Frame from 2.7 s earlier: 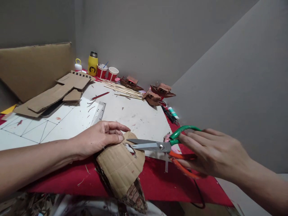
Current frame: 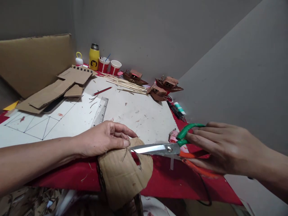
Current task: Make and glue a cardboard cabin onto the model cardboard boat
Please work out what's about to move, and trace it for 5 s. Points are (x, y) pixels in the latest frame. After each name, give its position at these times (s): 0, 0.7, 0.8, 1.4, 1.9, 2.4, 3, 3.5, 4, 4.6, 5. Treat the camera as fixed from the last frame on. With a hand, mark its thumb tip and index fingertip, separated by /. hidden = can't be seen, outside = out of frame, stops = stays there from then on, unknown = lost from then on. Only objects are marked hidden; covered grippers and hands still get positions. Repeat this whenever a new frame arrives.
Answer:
scissors with green and orange handles: (176, 149) (176, 138) (176, 137) (135, 119) stops
model cardboard boat with unpainted cabin: (125, 176) (123, 174) (124, 175) (129, 169) (131, 169) (128, 181) (105, 164) (115, 146) (126, 131) stops
left hand: (133, 146)/(138, 139) (131, 144)/(136, 137) (132, 144)/(136, 136) (131, 145)/(135, 135) (131, 147)/(135, 137) (105, 147)/(102, 118) (92, 194)/(77, 148) (95, 158)/(102, 139) (110, 137)/(117, 133) (111, 130)/(106, 113) (110, 151)/(108, 137)

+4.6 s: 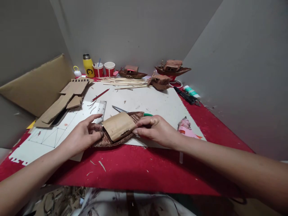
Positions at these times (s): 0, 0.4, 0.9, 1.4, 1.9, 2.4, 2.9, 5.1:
scissors with green and orange handles: (134, 113) (134, 113) (134, 113) (134, 113) (134, 113) (134, 113) (133, 118) (155, 125)
model cardboard boat with unpainted cabin: (119, 129) (119, 129) (119, 126) (116, 125) (116, 126) (112, 125) (101, 123) (112, 118)
left hand: (106, 132)/(103, 116) (107, 151)/(106, 139) (116, 139)/(115, 127) (113, 139)/(111, 127) (114, 140)/(113, 123) (110, 138)/(107, 124) (101, 137)/(96, 123) (111, 127)/(112, 118)
right hand: (133, 130)/(132, 132) (135, 132)/(133, 137) (134, 132)/(130, 136) (128, 135)/(118, 130) (127, 137)/(117, 133) (134, 126)/(129, 123) (143, 126)/(141, 120) (167, 135)/(186, 127)

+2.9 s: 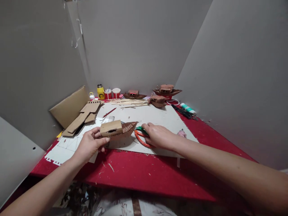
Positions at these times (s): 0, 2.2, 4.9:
scissors with green and orange handles: (137, 130) (145, 130) hidden
model cardboard boat with unpainted cabin: (112, 130) (121, 127) (123, 127)
left hand: (113, 138)/(109, 130) (119, 134)/(120, 128) (125, 137)/(125, 137)
right hand: (145, 136)/(144, 132) (158, 137)/(176, 134) unknown

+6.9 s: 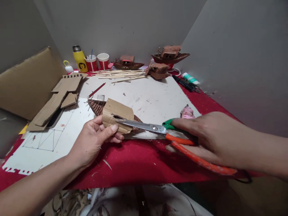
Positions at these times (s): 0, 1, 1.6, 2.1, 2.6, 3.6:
model cardboard boat with unpainted cabin: (117, 115) (119, 117) (120, 117) (119, 118) (121, 119) (125, 122)
left hand: (121, 127)/(119, 122) (121, 125)/(120, 122) (122, 125)/(120, 122) (122, 126)/(119, 123) (123, 129)/(121, 125) (119, 129)/(121, 128)

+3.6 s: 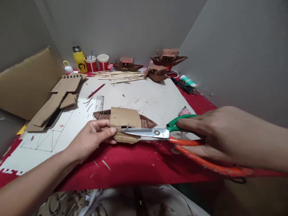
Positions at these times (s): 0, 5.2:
scissors with green and orange handles: (169, 134) (193, 151)
left hand: (119, 129)/(121, 129) (134, 138)/(125, 132)
right hand: (178, 141)/(191, 141) (209, 163)/(202, 156)

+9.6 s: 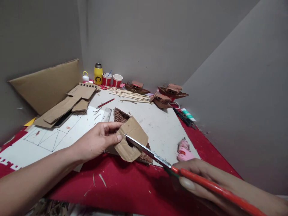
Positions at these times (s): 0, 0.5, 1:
scissors with green and orange handles: hidden (180, 171) (178, 140)
left hand: (130, 137)/(134, 127) (129, 137)/(131, 128) (125, 140)/(127, 128)

